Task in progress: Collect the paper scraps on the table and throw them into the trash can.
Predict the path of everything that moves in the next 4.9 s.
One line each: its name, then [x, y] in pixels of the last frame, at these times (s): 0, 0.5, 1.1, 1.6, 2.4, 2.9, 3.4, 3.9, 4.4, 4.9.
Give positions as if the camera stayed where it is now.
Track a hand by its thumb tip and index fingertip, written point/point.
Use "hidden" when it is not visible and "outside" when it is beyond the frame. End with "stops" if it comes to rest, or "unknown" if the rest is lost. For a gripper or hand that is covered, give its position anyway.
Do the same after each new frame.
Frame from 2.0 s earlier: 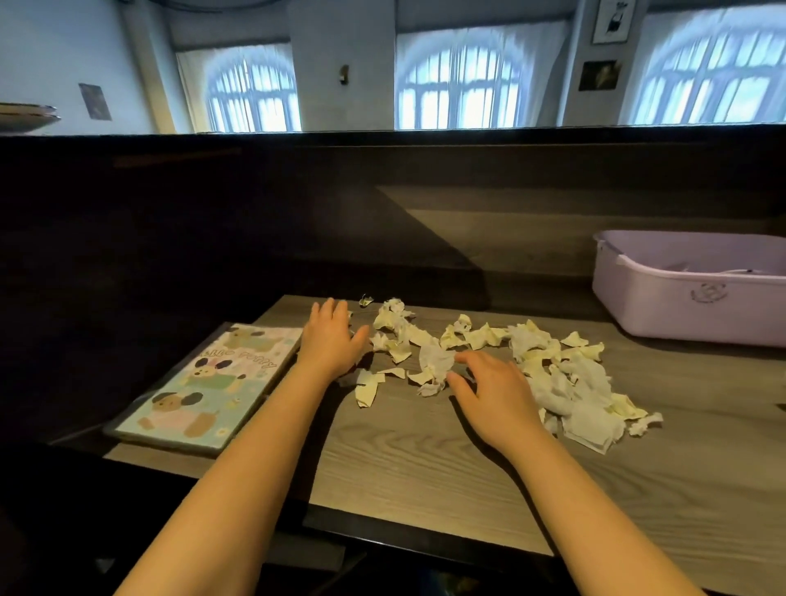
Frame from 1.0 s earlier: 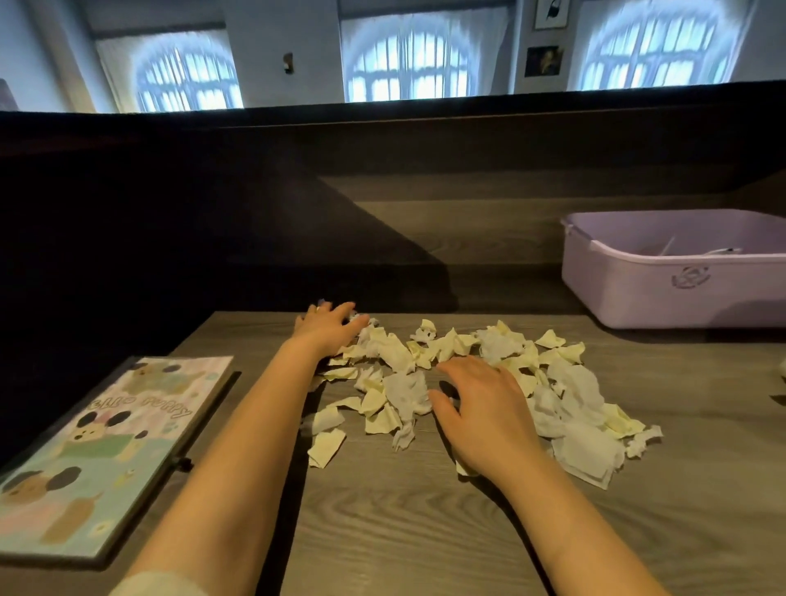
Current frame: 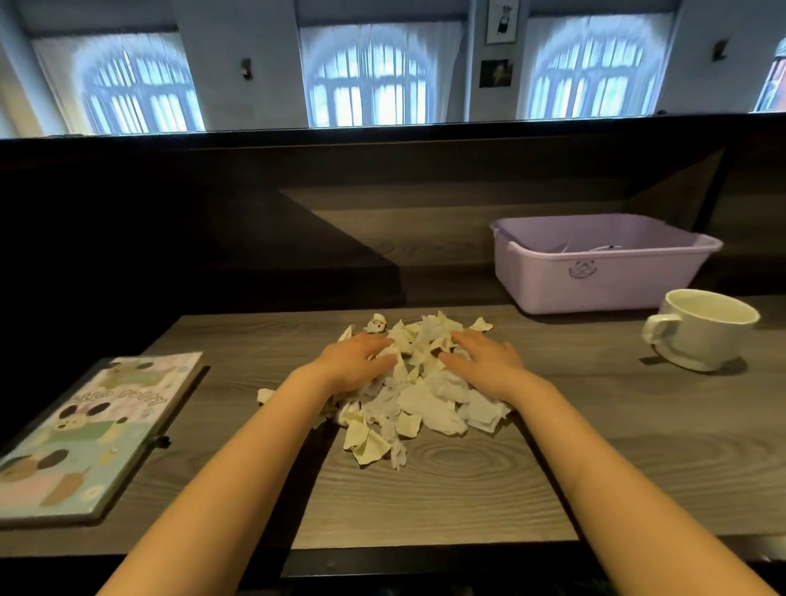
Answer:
pile of torn paper scraps: [415, 381] [388, 381] [395, 373] [393, 363] [396, 347] stops
handful of paper scraps: hidden hidden hidden hidden [369, 410] [376, 419] [317, 412] [364, 425] [342, 391] [241, 514]
wad of white paper scraps: hidden hidden hidden [438, 384] [476, 380] [493, 380] [511, 372] [492, 351] [500, 336] [405, 393]
left hand: [396, 355]/[392, 335] [308, 369]/[288, 346] [335, 405]/[308, 373] [410, 442]/[375, 412] [379, 419]/[373, 427] [373, 408]/[372, 401] [342, 384]/[328, 430] [396, 440]/[364, 418] [356, 384]/[344, 424] [226, 436]/[217, 500]
right hand: [439, 352]/[449, 331] [421, 364]/[430, 331] [443, 399]/[459, 362] [457, 408]/[455, 377] [468, 367]/[487, 380] [509, 355]/[502, 363] [508, 342]/[530, 391] [471, 338]/[492, 372] [473, 338]/[498, 376] [347, 420]/[391, 476]

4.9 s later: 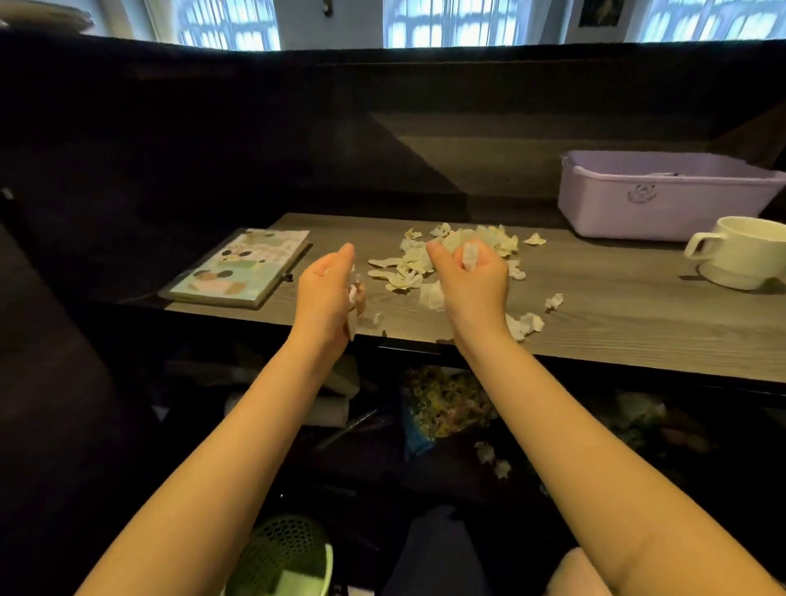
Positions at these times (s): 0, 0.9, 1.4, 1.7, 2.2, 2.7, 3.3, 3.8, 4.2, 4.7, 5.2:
handful of paper scraps: [355, 297] [245, 492] [263, 525] [268, 554] outside stops
wad of white paper scraps: [464, 262] [327, 476] [320, 520] [319, 516] [308, 526] [280, 577] stops
wad of white paper scraps: [523, 326] [523, 326] [523, 326] [523, 326] [523, 326] [523, 326] [523, 326] [523, 326] [523, 326] [523, 326] [474, 288]
left hand: [351, 245]/[348, 274] [235, 456]/[238, 477] [261, 507]/[254, 527] [269, 542]/[264, 548] [254, 552]/[245, 546] [226, 559]/[217, 550] [223, 550]/[213, 538] [239, 486]/[230, 461] [292, 405]/[282, 379] [423, 309]/[411, 285] [428, 279]/[385, 247]
right hand: [429, 243]/[457, 270] [291, 457]/[310, 472] [290, 497]/[301, 488] [298, 508]/[296, 501] [289, 518]/[284, 512] [267, 567]/[262, 520] [261, 545]/[263, 506] [285, 485]/[285, 445] [345, 408]/[340, 375] [476, 312]/[501, 277] [472, 289]/[473, 287]

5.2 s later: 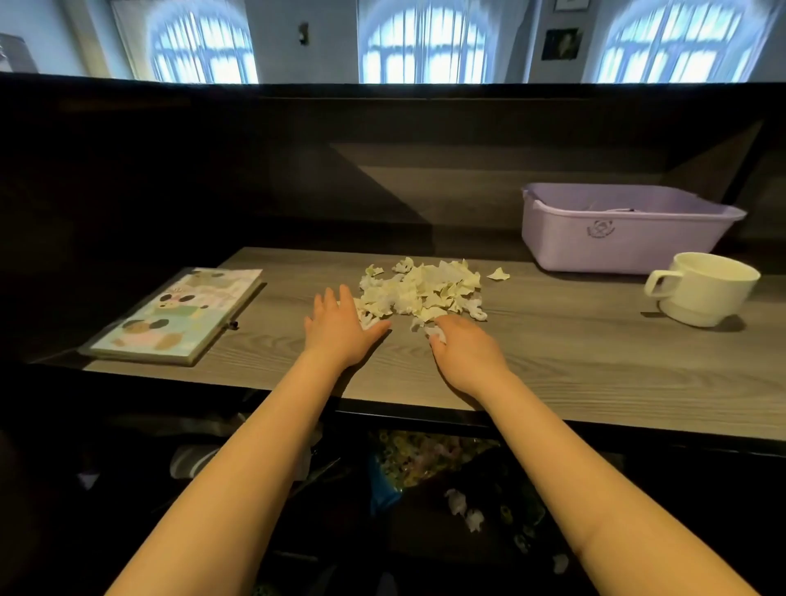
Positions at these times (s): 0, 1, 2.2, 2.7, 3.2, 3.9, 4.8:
handful of paper scraps: [366, 317] [341, 293] [143, 537] outside outside hidden hidden
wad of white paper scraps: [435, 332] [469, 311] [227, 495] [239, 544] [261, 555] outside outside
left hand: [388, 321]/[343, 285] [340, 297]/[344, 308] [144, 525]/[130, 556] outside outside outside outside
right hand: [433, 333]/[435, 329] [476, 321]/[461, 339] [185, 495]/[206, 523] [209, 542]/[220, 560] [229, 549]/[243, 564] outside outside/[187, 590]

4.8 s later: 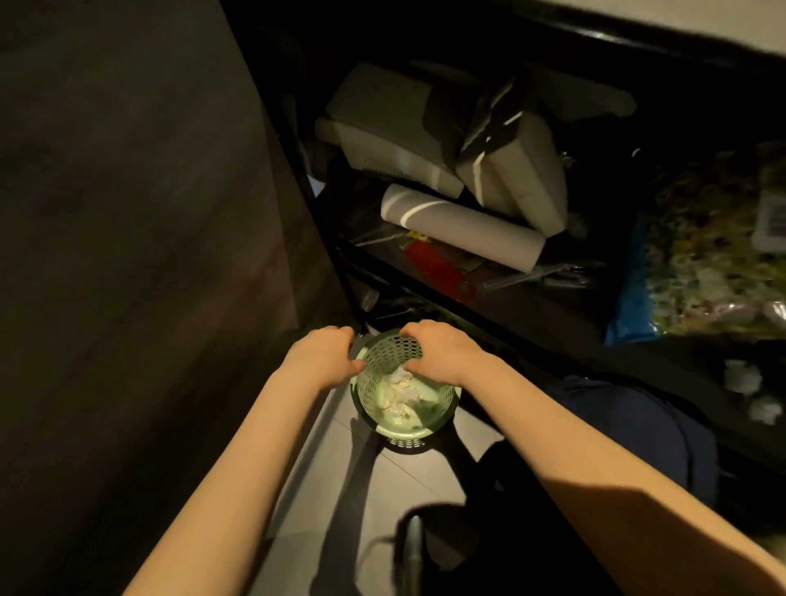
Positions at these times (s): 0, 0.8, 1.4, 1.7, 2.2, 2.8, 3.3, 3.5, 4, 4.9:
left hand: [367, 360]/[352, 337] [588, 227]/[532, 148] outside outside outside outside outside outside outside outside
right hand: [401, 362]/[399, 329] [736, 255]/[706, 172] unknown

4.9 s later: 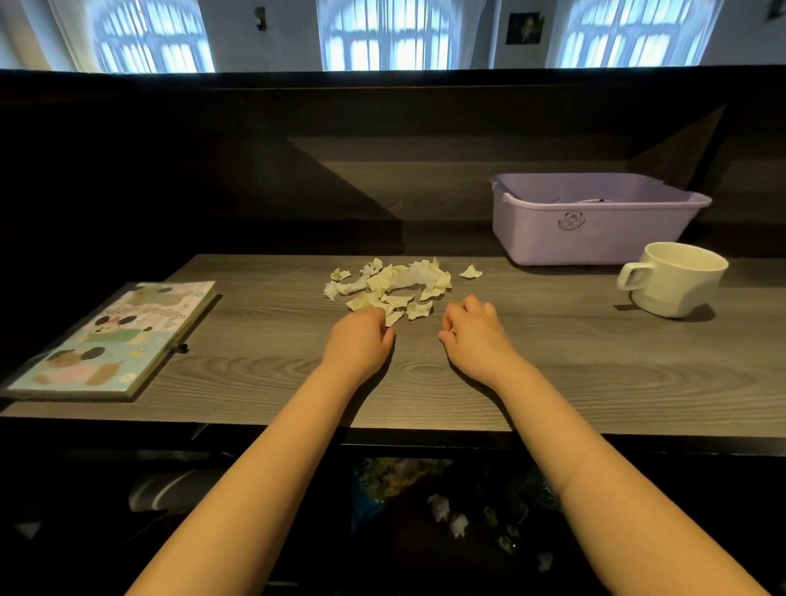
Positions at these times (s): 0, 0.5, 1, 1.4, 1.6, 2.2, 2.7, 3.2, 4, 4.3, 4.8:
handful of paper scraps: hidden [376, 321] [303, 314] [181, 360] [102, 433] outside outside outside hidden hidden hidden
handful of paper scraps: [450, 322] [461, 319] [416, 283] [331, 303] [282, 351] [227, 522] [245, 587] [268, 585] outside stops
left hand: [391, 323]/[381, 328] [385, 319]/[385, 317] [319, 304]/[324, 306] [204, 340]/[209, 344] [130, 410]/[134, 412] outside outside outside outside outside outside
right hand: [440, 327]/[442, 328] [436, 313]/[447, 322] [375, 278]/[387, 295] [246, 315]/[267, 337] [169, 386]/[191, 406] [113, 586]/[142, 593] outside outside outside outside outside/[171, 590]

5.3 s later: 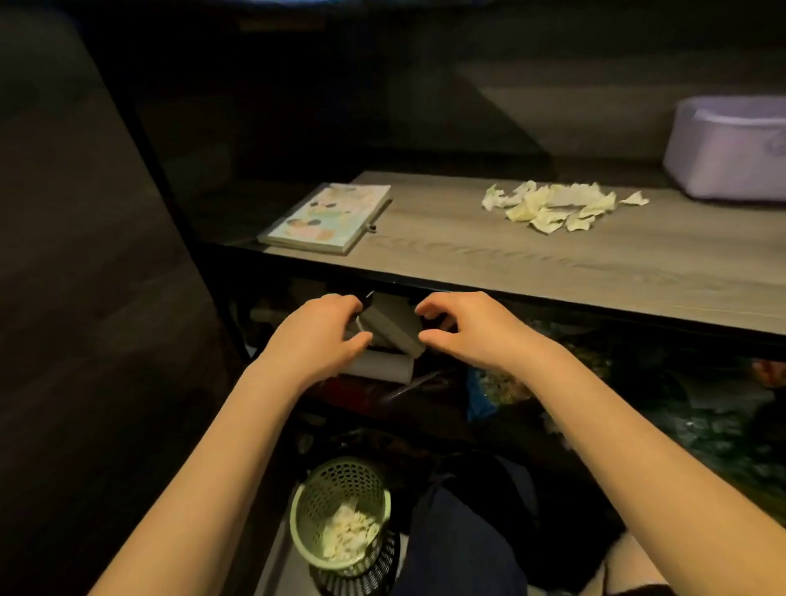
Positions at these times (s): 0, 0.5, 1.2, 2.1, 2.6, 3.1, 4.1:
handful of paper scraps: hidden hidden [517, 195] [532, 210] [536, 214] [534, 204] [542, 229]
handful of paper scraps: hidden hidden [588, 190] [616, 169] [599, 205] [622, 173] [585, 213]
left hand: [371, 330]/[362, 303] [489, 237]/[478, 215] [551, 213]/[542, 193] [534, 207]/[535, 206] [540, 208]/[526, 213] [536, 199]/[527, 213] [542, 217]/[531, 222]
right hand: [417, 333]/[410, 307] [549, 238]/[544, 208] [575, 213]/[578, 194] [619, 173]/[608, 170] [586, 198]/[603, 191] [622, 165]/[619, 190] [566, 217]/[579, 223]

